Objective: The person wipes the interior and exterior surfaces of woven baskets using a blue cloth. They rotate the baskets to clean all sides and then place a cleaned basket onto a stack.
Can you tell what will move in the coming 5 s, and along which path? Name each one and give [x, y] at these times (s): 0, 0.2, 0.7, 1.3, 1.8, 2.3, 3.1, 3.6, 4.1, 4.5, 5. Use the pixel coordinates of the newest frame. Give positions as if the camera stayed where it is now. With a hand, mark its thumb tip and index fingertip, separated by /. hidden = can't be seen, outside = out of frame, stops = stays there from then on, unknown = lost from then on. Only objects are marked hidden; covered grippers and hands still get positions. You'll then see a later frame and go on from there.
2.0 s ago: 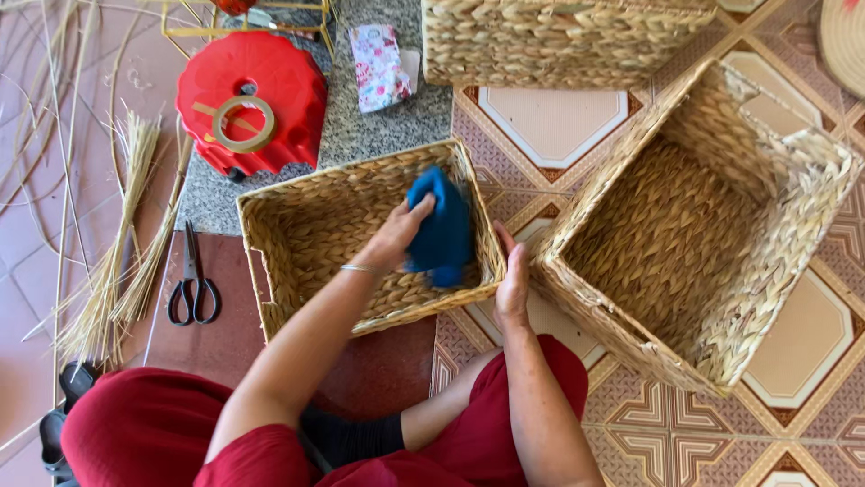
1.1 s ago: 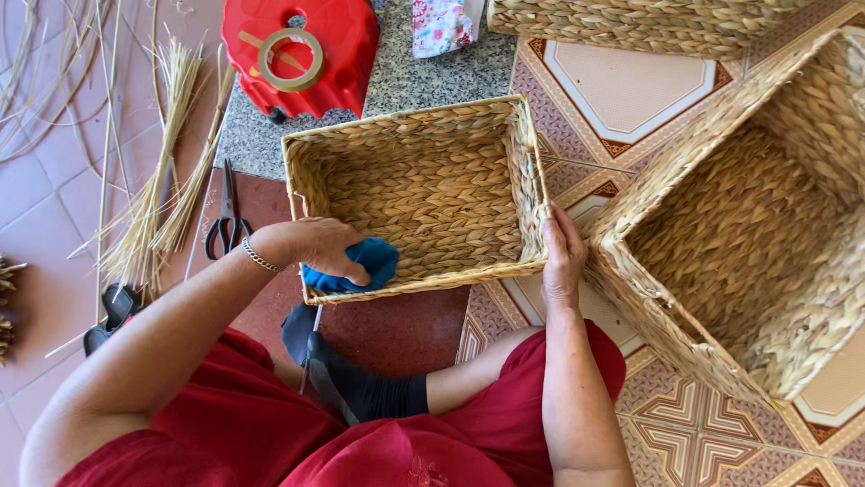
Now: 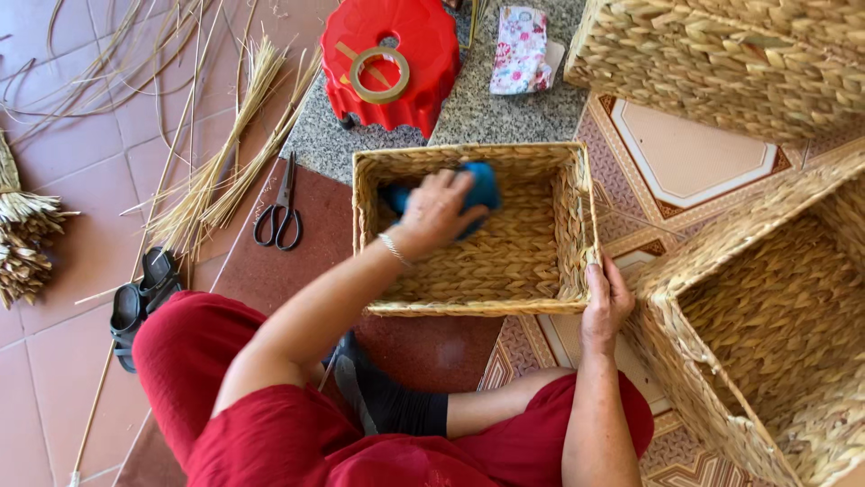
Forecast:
blue cloth: [466, 193] [506, 222] [425, 225] [443, 239] [447, 208] [536, 202] [509, 215] [460, 282] [571, 282] [387, 290] [561, 296]
small woven basket: [473, 230] [475, 227] [479, 230] [468, 217] [500, 218] [480, 216] [465, 223] [467, 205] [470, 205] [463, 203] [478, 214]
left hand: [484, 213]/[472, 180] [508, 277]/[535, 235] [422, 255]/[425, 244] [409, 247]/[390, 207] [394, 259]/[375, 225] [379, 250]/[363, 222] [375, 249]/[371, 224] [374, 253]/[373, 229] [369, 246]/[375, 234] [356, 247]/[361, 226] [388, 259]/[388, 235]
right hand: [596, 267]/[602, 248] [598, 264]/[606, 243] [592, 258]/[596, 240] [460, 225]/[471, 186] [429, 256]/[407, 214] [546, 211]/[523, 191] [531, 212]/[505, 187] [467, 318]/[457, 279] [576, 315]/[572, 267] [390, 315]/[382, 287] [559, 311]/[590, 277]

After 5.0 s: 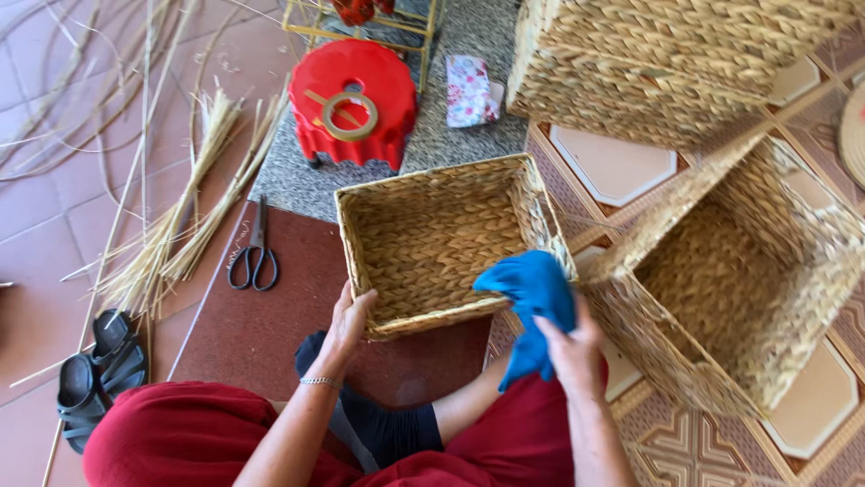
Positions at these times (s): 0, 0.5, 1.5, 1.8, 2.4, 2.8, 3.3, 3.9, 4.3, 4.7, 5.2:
blue cloth: [535, 300] [673, 313] [615, 248] [540, 172] [759, 238] [726, 255] [426, 243] [561, 153] [576, 136] [490, 170] [640, 134]
small woven basket: [449, 243] [378, 106] [318, 52] stops
large woven basket: [730, 277] [730, 277] [717, 235] [639, 187] [600, 176] [569, 249] [539, 215] [512, 222] [502, 218] stops
left hand: [372, 291]/[367, 271] [299, 149]/[287, 129] [281, 150]/[261, 147] [406, 229]/[408, 220] [561, 294]/[554, 271] [460, 227]/[444, 246] [403, 190]/[402, 212] [387, 175]/[395, 200] [390, 179]/[390, 205] [381, 172]/[391, 193] [385, 175]/[394, 199]
right hand: [536, 313]/[556, 281] [676, 324]/[697, 300] [612, 258]/[638, 234] [533, 166]/[550, 149] [864, 246]/[815, 205] [744, 269]/[749, 245] [412, 302]/[422, 246] [517, 176]/[548, 148] [552, 160]/[570, 133] [458, 210]/[475, 181] [618, 144]/[633, 132]

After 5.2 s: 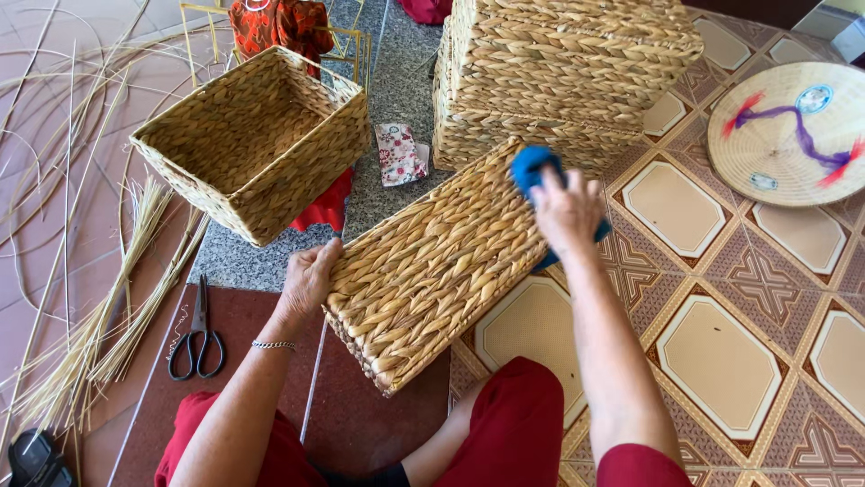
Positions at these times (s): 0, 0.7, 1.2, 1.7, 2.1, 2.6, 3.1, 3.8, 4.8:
blue cloth: [542, 179] [433, 229] [467, 200] [513, 185] [461, 241] [543, 194] [406, 310] [435, 256] [372, 314]
large woven basket: [446, 265] [455, 258] [447, 257] [448, 262] [450, 262] [451, 262] [453, 246] [448, 264] [455, 251]
left hand: [334, 239]/[345, 260] [338, 238]/[352, 253] [325, 231]/[342, 254] [346, 247]/[356, 260] [328, 241]/[343, 261] [336, 242]/[346, 257] [321, 237]/[335, 261] [338, 261]/[362, 287] [341, 262]/[358, 290]
right hand: [527, 188]/[536, 178] [423, 251]/[431, 231] [446, 225]/[449, 206] [510, 203]/[512, 187] [459, 270]/[458, 261] [555, 212]/[561, 191] [422, 355]/[414, 329] [429, 288]/[437, 264] [364, 347]/[365, 304]

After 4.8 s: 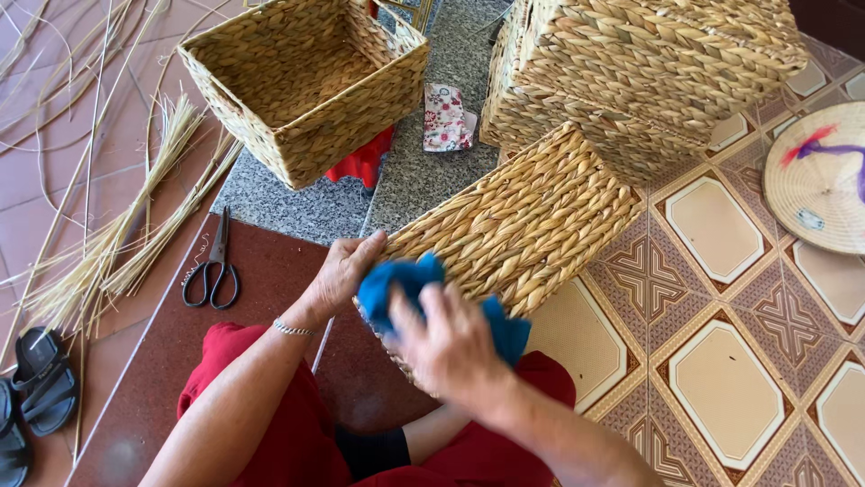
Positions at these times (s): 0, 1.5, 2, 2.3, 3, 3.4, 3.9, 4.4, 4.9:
blue cloth: [412, 295] [631, 204] [425, 301] [591, 178] [415, 307] [598, 210] [613, 220] [481, 296] [623, 208]
large woven basket: [500, 243] [496, 257] [508, 246] [488, 264] [500, 245] [487, 255] [486, 255] [486, 242] [470, 254]
left hand: [382, 233]/[391, 265] [387, 236]/[393, 262] [391, 237]/[395, 276] [393, 243]/[393, 278] [383, 235]/[395, 260] [383, 232]/[396, 257] [379, 240]/[390, 252] [357, 208]/[367, 224] [346, 213]/[354, 234]
right hand: [398, 327]/[407, 284] [628, 195]/[641, 194] [430, 304]/[426, 289] [583, 166]/[603, 155] [435, 328]/[440, 309] [618, 197]/[625, 193] [617, 211]/[641, 205] [480, 325]/[518, 283] [621, 218]/[638, 206]

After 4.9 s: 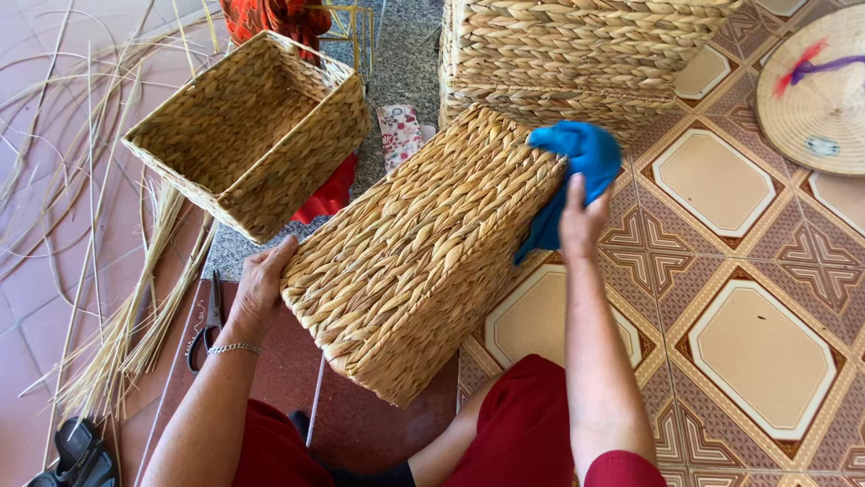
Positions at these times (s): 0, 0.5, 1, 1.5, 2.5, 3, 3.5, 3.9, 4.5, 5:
blue cloth: [576, 169] [575, 206] [559, 224] [367, 288] [304, 294] [489, 194] [432, 289] [467, 280] [561, 240] [363, 353]
large woven basket: [422, 252] [419, 242] [424, 274] [435, 274] [431, 276] [413, 276] [419, 274] [418, 277] [412, 280] [420, 270]
left hand: [285, 238]/[302, 256] [253, 262]/[295, 253] [292, 272]/[331, 268] [305, 320]/[328, 309] [338, 338]/[310, 312] [325, 330]/[298, 311] [319, 334]/[293, 313] [311, 332]/[291, 308] [314, 334]/[294, 309] [313, 330]/[300, 306]
right hand: [574, 180]/[593, 163] [582, 186]/[583, 175] [552, 199]/[571, 191] [357, 340]/[367, 286] [292, 328]/[281, 303] [463, 200]/[479, 188] [436, 311]/[443, 298] [447, 297]/[457, 286] [545, 241]/[551, 227] [366, 388]/[357, 366]

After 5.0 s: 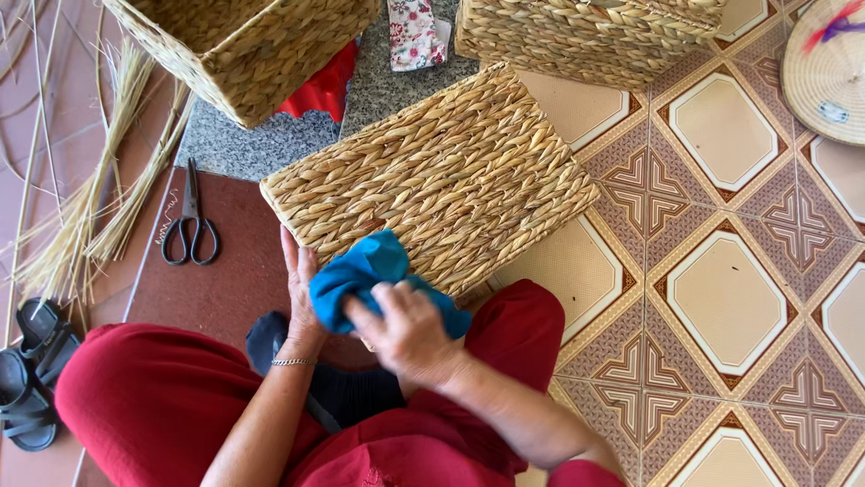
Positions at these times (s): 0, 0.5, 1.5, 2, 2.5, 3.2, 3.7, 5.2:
blue cloth: [368, 280] [513, 147] [444, 140] [518, 187] [383, 273] [438, 200] [524, 202] [386, 276]
large woven basket: [430, 198] [438, 208] [444, 204] [449, 205] [450, 199] [421, 185] [427, 198] [440, 193]
left hand: [306, 249]/[291, 221] [337, 260]/[298, 221] [357, 286]/[305, 229] [359, 278]/[317, 234] [350, 268]/[313, 239] [330, 262]/[299, 234] [344, 257]/[290, 228] [326, 247]/[300, 221]
right hand: [368, 316]/[361, 293] [483, 144]/[501, 128] [412, 155]/[425, 143] [505, 191]/[513, 181] [370, 304]/[370, 280] [423, 228]/[431, 214] [529, 202]/[542, 199] [367, 302]/[373, 280]

